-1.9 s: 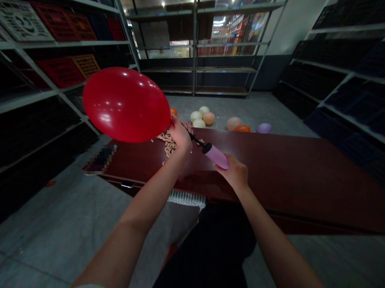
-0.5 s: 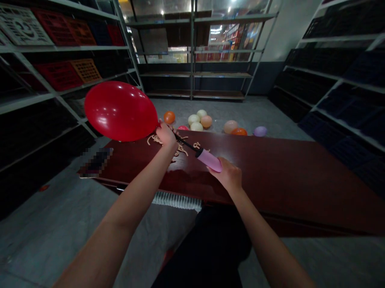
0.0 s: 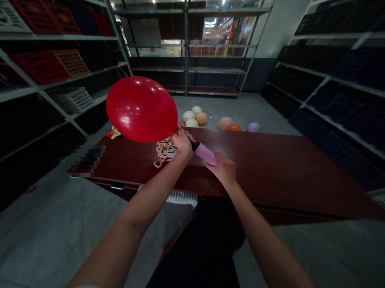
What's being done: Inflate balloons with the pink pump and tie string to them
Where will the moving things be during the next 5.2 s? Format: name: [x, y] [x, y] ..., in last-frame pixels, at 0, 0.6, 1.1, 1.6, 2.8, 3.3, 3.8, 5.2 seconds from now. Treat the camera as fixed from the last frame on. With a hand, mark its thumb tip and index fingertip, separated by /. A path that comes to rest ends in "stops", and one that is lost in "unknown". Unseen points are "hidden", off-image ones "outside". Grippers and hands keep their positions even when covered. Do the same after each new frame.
red balloon: [142, 110] [99, 117] [107, 106] [137, 119] [102, 108] [134, 125] [89, 131] [121, 121]
pink hand pump: [205, 153] [195, 158] [202, 153] [201, 153] [203, 152] [200, 154] [194, 160] [196, 157]
left hand: [178, 122]/[182, 134] [147, 125]/[152, 132] [155, 108]/[162, 120] [174, 122]/[180, 135] [154, 106]/[165, 121] [173, 123]/[178, 135] [138, 124]/[143, 133] [161, 128]/[165, 137]
right hand: [205, 160]/[212, 156] [201, 165]/[206, 159] [205, 160]/[211, 156] [203, 161]/[209, 156] [205, 160]/[211, 156] [203, 161]/[209, 157] [199, 167]/[204, 161] [200, 165]/[206, 158]

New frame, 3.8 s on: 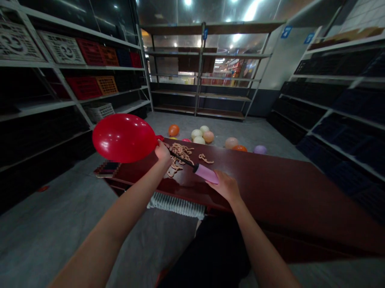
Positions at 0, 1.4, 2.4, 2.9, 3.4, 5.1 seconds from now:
red balloon: [125, 138] [149, 134] [164, 117] [150, 136] hidden hidden
pink hand pump: [204, 173] [205, 170] [214, 166] [206, 169] [202, 171] [202, 172]
left hand: [161, 137]/[163, 145] [177, 142]/[181, 149] [190, 132]/[195, 142] [182, 140]/[185, 149] unknown
right hand: [208, 180]/[213, 175] [208, 178]/[214, 173] [213, 173]/[220, 170] [208, 177]/[213, 172] stops

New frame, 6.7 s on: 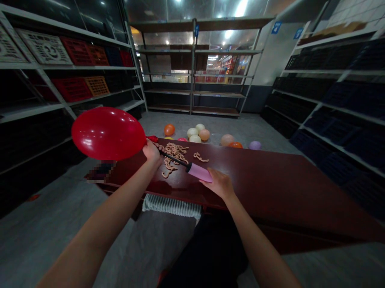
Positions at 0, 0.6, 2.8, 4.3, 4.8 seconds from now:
red balloon: [108, 134] [156, 118] [136, 143] [140, 130] [105, 129]
pink hand pump: [197, 171] [208, 165] [200, 169] [202, 166] [198, 171]
left hand: [150, 138]/[154, 145] [186, 135]/[191, 146] [170, 146]/[175, 153] [180, 139]/[183, 149] [154, 138]/[158, 146]
right hand: [202, 179]/[206, 172] [208, 172]/[214, 168] [202, 177]/[207, 170] [203, 175]/[209, 169] [201, 178]/[206, 171]

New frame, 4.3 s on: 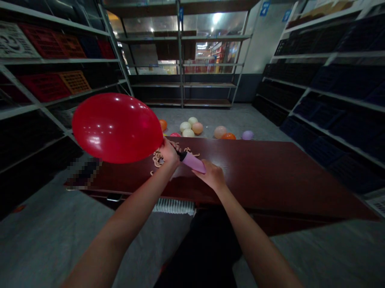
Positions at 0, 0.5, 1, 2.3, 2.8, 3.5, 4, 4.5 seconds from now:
red balloon: [117, 128] [74, 130] [84, 125] [75, 119] [114, 121] [116, 134] [74, 123] [120, 119]
left hand: [166, 134]/[170, 145] [137, 135]/[141, 144] [139, 119]/[149, 131] [137, 131]/[139, 137] [157, 125]/[162, 134] [161, 136]/[166, 144] [137, 129]/[142, 137] [163, 130]/[168, 139]

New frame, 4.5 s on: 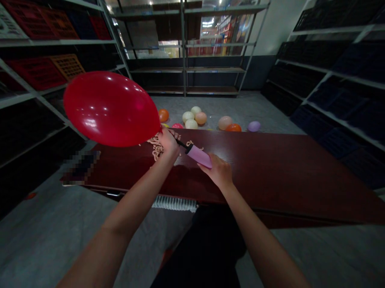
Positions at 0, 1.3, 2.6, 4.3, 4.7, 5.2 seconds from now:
red balloon: [112, 109] [72, 109] [60, 115] [60, 106] [54, 91] [135, 99]
pink hand pump: [197, 155] [196, 156] [191, 160] [190, 161] [197, 156] [199, 152]
left hand: [163, 122]/[168, 132] [138, 112]/[148, 124] [128, 121]/[134, 129] [132, 121]/[134, 129] [139, 112]/[146, 121] [176, 124]/[178, 132]

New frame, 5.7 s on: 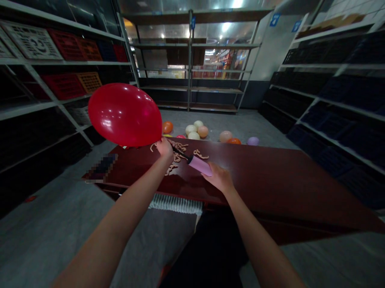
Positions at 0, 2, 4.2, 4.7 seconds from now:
red balloon: [125, 114] [88, 121] [147, 119] [126, 122]
left hand: [166, 136]/[167, 141] [146, 131]/[150, 138] [183, 137]/[187, 143] [165, 137]/[167, 142]

